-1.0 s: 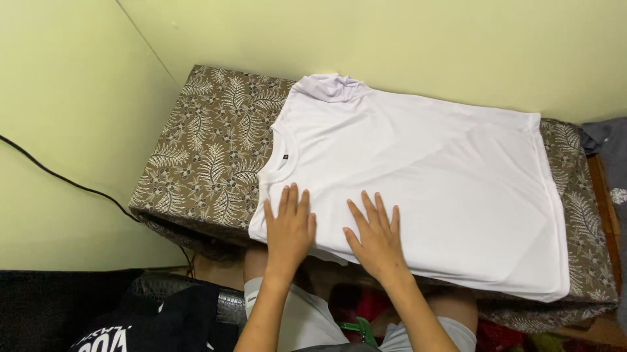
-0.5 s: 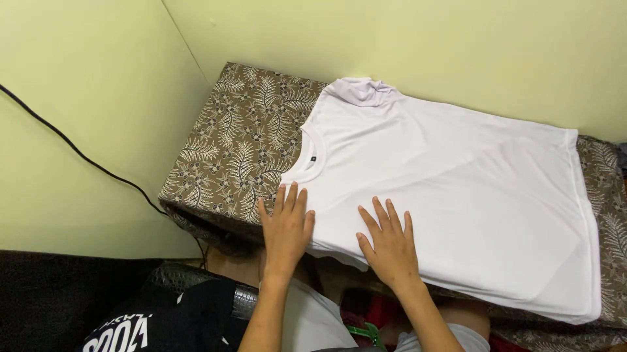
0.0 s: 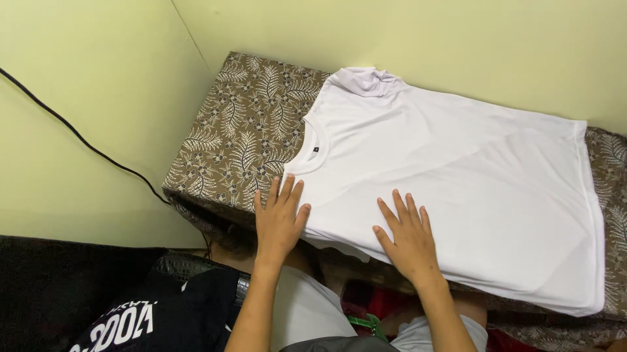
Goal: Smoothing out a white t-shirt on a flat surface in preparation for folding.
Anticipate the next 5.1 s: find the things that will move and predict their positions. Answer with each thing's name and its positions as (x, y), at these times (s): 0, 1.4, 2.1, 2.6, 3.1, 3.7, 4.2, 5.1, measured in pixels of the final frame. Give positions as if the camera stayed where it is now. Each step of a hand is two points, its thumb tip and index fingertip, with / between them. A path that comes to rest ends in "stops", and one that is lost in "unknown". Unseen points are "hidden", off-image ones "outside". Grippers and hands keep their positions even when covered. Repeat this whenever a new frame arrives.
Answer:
white t-shirt: (451, 188) (436, 171) (435, 174) (434, 175) (435, 178) (431, 181) stops
left hand: (307, 205)/(298, 182) (477, 219)/(481, 191) (480, 224)/(486, 196) (477, 217)/(483, 197) (475, 218)/(481, 198) (470, 214)/(474, 195) (469, 215)/(473, 196) (475, 221)/(478, 194)
right hand: (375, 228)/(380, 199) (518, 242)/(542, 222) (539, 254)/(566, 236) (519, 248)/(541, 228) (490, 225)/(509, 203) (502, 234)/(517, 212) (535, 247)/(553, 229) (527, 247)/(547, 227)

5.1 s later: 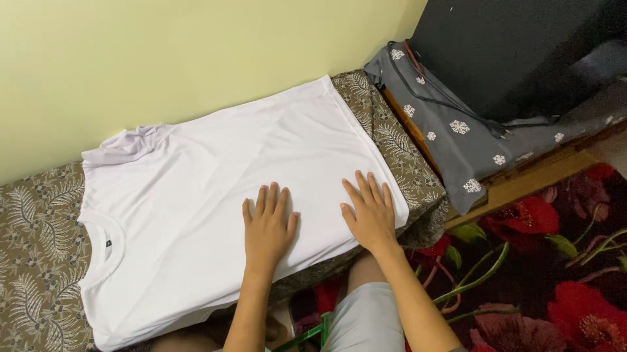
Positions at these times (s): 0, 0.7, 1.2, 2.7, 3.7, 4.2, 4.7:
white t-shirt: (238, 207) (241, 197) (229, 190) (233, 186) (231, 191) (240, 201) (257, 207)
left hand: (294, 213)/(283, 189) (308, 174)/(292, 151) (300, 152)/(291, 131) (293, 126)/(280, 106) (293, 126)/(281, 104) (299, 193)/(292, 173) (314, 240)/(301, 209)
right hand: (343, 205)/(347, 180) (333, 180)/(336, 158) (328, 155)/(335, 128) (327, 73)/(333, 72) (317, 140)/(321, 116) (367, 177)/(379, 153) (350, 223)/(351, 195)

